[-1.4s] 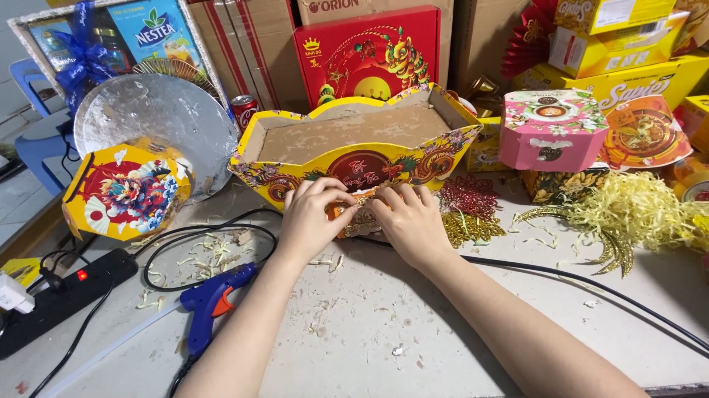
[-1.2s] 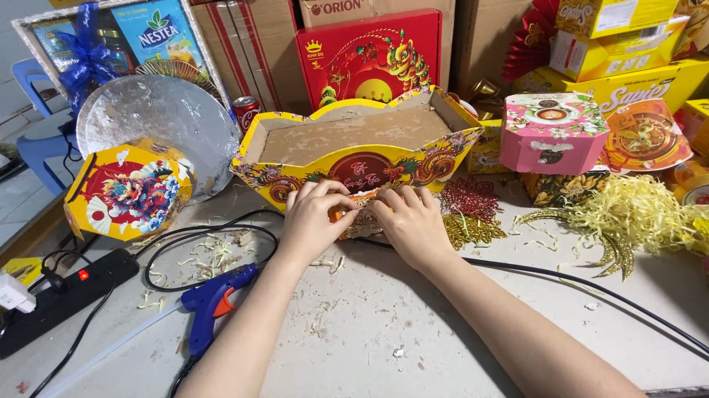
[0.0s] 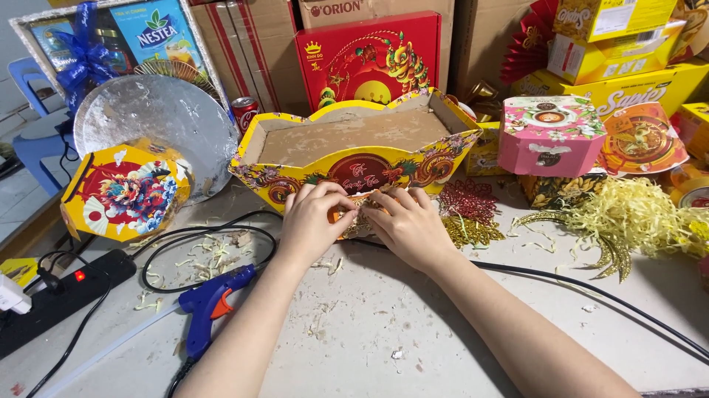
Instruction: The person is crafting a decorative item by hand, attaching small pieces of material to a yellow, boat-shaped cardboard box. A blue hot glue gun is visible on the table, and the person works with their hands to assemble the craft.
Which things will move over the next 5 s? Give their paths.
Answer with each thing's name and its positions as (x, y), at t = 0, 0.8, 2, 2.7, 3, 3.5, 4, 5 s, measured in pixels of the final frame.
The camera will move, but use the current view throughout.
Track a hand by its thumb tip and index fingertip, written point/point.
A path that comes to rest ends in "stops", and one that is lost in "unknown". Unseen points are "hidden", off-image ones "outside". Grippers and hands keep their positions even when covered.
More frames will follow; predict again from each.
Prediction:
left hand: (353, 215)/(353, 211) (353, 216)/(351, 213) (351, 218)/(351, 214) (349, 206)/(348, 201) (347, 202)/(345, 199) (337, 185)/(339, 186) (335, 185)/(338, 185) (326, 183)/(328, 183)
right hand: (372, 215)/(371, 212) (379, 218)/(374, 213) (374, 233)/(371, 200) (381, 232)/(377, 209) (379, 232)/(376, 209) (373, 237)/(365, 221) (362, 246)/(357, 224) (349, 236)/(334, 213)

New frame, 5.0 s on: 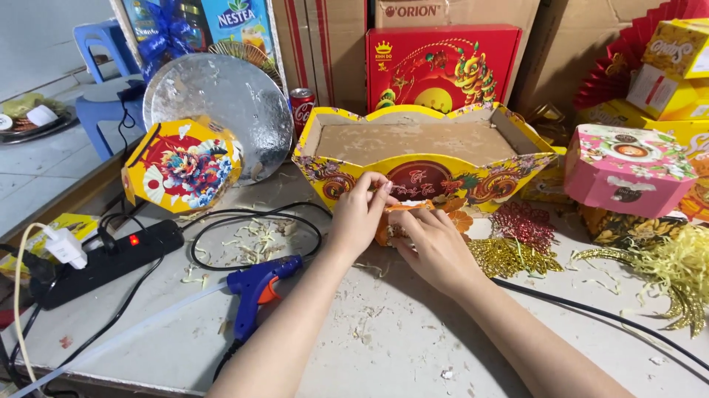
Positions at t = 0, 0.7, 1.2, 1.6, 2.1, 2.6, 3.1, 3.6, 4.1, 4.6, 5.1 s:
left hand: (388, 185)/(387, 186) (382, 180)/(383, 182) (383, 179)/(382, 182) (385, 182)/(385, 183) (406, 202)/(406, 199) (409, 209)/(409, 207) (415, 213)/(414, 205) (411, 217)/(412, 211) (410, 214)/(410, 212) stops
right hand: (400, 243)/(391, 218) (392, 222)/(388, 215) (385, 231)/(391, 229) (393, 226)/(394, 228) (416, 218)/(422, 195) (424, 221)/(422, 208) (425, 220)/(420, 212) (424, 218)/(422, 213) (425, 224)/(420, 218) (424, 219)/(426, 214) (430, 210)/(428, 206)

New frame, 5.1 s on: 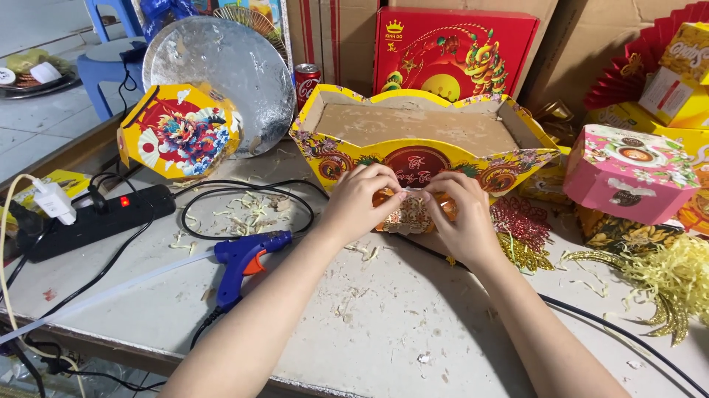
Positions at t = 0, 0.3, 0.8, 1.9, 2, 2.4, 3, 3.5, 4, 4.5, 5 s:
left hand: (400, 195)/(400, 197) (402, 202)/(403, 200) (401, 188)/(402, 187) (406, 192)/(407, 190) (407, 191)/(408, 190) (409, 184)/(408, 183) (406, 183)/(407, 181) (408, 190)/(408, 186) (404, 197)/(407, 193) stops

